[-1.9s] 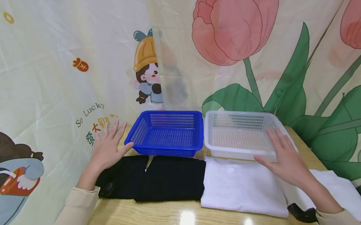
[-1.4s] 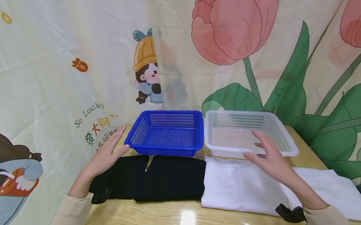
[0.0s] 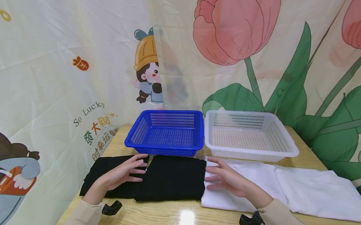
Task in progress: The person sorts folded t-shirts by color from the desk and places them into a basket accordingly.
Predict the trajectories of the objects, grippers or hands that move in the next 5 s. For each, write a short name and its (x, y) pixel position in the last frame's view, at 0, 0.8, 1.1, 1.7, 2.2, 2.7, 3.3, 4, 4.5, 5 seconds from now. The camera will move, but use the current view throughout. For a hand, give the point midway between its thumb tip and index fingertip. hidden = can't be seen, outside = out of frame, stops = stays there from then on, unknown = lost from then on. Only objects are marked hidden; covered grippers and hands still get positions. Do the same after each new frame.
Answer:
folded black t-shirt: (173, 179) (172, 178) (172, 178) (172, 175) (164, 160) (165, 128) (166, 125) (165, 129) (166, 130) (167, 132)
left hand: (142, 158) (155, 166) (156, 167) (156, 164) (145, 148) (148, 120) (153, 119) (153, 123) (154, 124) (154, 127)
right hand: (207, 164) (194, 168) (191, 168) (188, 168) (184, 152) (183, 121) (182, 120) (179, 123) (179, 124) (180, 127)

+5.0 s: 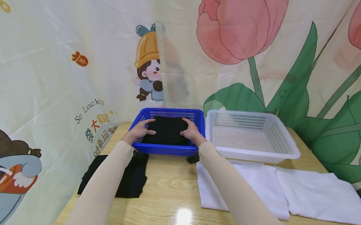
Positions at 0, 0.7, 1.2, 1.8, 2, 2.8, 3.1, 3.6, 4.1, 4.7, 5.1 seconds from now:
folded black t-shirt: (125, 177) (125, 177) (125, 177) (125, 177) (125, 177) (125, 177) (125, 177) (119, 179) (125, 180) (137, 186) (143, 186)
left hand: (154, 126) (154, 130) (154, 131) (148, 128) (142, 124) (104, 151) (100, 162) (101, 166) (107, 170) (119, 171) (124, 171)
right hand: (180, 126) (181, 131) (181, 132) (180, 129) (179, 127) (166, 155) (162, 163) (158, 169) (154, 168) stops

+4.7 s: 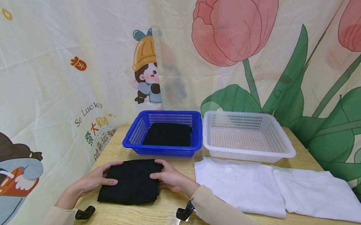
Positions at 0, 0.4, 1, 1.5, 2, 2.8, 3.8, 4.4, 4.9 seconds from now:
folded black t-shirt: (131, 182) (137, 182) (140, 181) (144, 164) (159, 133) (165, 129) (165, 132) stops
left hand: (118, 172) (122, 173) (124, 170) (123, 150) (141, 121) (152, 120) (151, 125) (152, 128) (151, 129)
right hand: (151, 169) (151, 170) (156, 170) (163, 150) (177, 123) (180, 122) (179, 126) (178, 130) (178, 132)

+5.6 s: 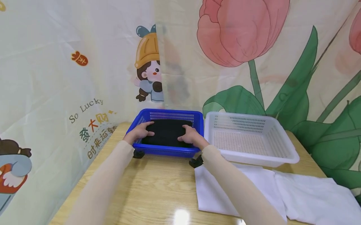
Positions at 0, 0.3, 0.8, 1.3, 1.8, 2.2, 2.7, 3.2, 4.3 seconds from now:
folded white t-shirt: (239, 191) (239, 191) (239, 191) (239, 191) (239, 191) (239, 190) (234, 189) (232, 189) (243, 184)
left hand: (152, 128) (152, 123) (162, 130) (187, 164) (197, 177) (202, 175) (204, 177) (206, 179) (215, 173)
right hand: (178, 132) (184, 129) (228, 144) (273, 168) (276, 183) (270, 183) (261, 183) (253, 183) (264, 174)

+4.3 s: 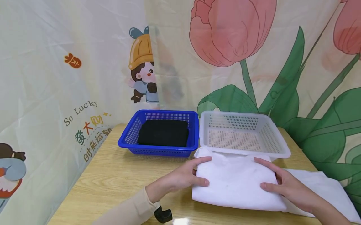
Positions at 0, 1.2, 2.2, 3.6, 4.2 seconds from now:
folded white t-shirt: (237, 180) (243, 132) (239, 137) (238, 140) (237, 140)
left hand: (210, 171) (220, 126) (221, 131) (222, 134) (228, 128)
right hand: (257, 169) (262, 125) (253, 131) (251, 139) (268, 135)

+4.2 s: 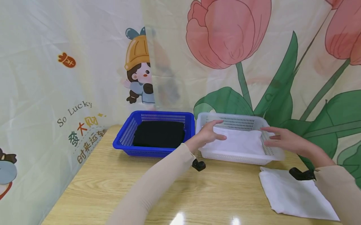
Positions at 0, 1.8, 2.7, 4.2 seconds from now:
folded white t-shirt: (298, 194) (296, 194) (274, 192) (253, 149)
left hand: (224, 129) (264, 187) (252, 182) (229, 142)
right hand: (262, 137) (311, 186) (286, 180) (270, 139)

